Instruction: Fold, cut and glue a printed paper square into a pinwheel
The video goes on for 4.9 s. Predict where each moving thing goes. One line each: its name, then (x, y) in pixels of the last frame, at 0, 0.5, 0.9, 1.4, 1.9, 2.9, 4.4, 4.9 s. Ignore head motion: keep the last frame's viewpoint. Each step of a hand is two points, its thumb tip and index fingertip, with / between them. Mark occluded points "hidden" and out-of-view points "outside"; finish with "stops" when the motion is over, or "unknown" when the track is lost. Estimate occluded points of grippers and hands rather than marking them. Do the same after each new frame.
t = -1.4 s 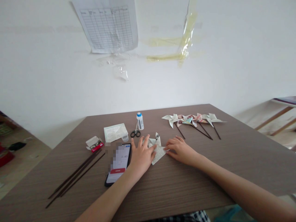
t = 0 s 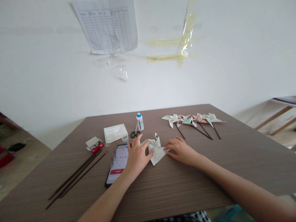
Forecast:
glue bottle with blue top: (140, 121) (140, 121) (140, 121) (140, 121) (140, 121) (142, 120) (168, 131) (162, 136)
left hand: (150, 150)/(151, 143) (149, 153)/(147, 147) (148, 154)/(146, 147) (148, 154)/(146, 147) (148, 154)/(146, 147) (147, 154)/(145, 147) (150, 154)/(148, 147) (152, 155)/(150, 147)
right hand: (167, 152)/(163, 153) (166, 151)/(163, 152) (159, 150)/(154, 148) (160, 148)/(156, 147) (159, 127)/(155, 123) (139, 122)/(141, 118) (162, 137)/(161, 130) (156, 142)/(164, 144)

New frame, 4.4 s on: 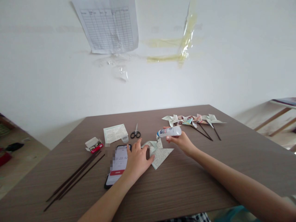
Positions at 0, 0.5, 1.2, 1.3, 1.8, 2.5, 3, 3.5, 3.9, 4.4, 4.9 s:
glue bottle with blue top: (170, 132) (163, 137) (159, 139) (161, 138) (161, 140) (161, 139) (169, 133) (172, 130) (170, 130) (165, 126) (145, 121)
right hand: (164, 138)/(162, 131) (157, 143)/(165, 145) (155, 146)/(161, 145) (156, 144)/(162, 144) (156, 146)/(163, 146) (156, 145)/(163, 145) (163, 137)/(163, 133) (166, 135)/(164, 129) (170, 135)/(165, 128) (167, 129)/(160, 126) (149, 123)/(141, 121)

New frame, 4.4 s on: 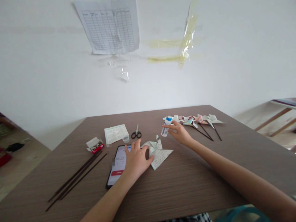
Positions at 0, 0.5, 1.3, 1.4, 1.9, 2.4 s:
glue bottle with blue top: (166, 126) (147, 121) (140, 122) stops
right hand: (168, 129)/(161, 126) (150, 123)/(142, 122) (143, 126)/(137, 125) (145, 125)/(139, 125) (161, 140)/(157, 143) (161, 159)/(159, 161)

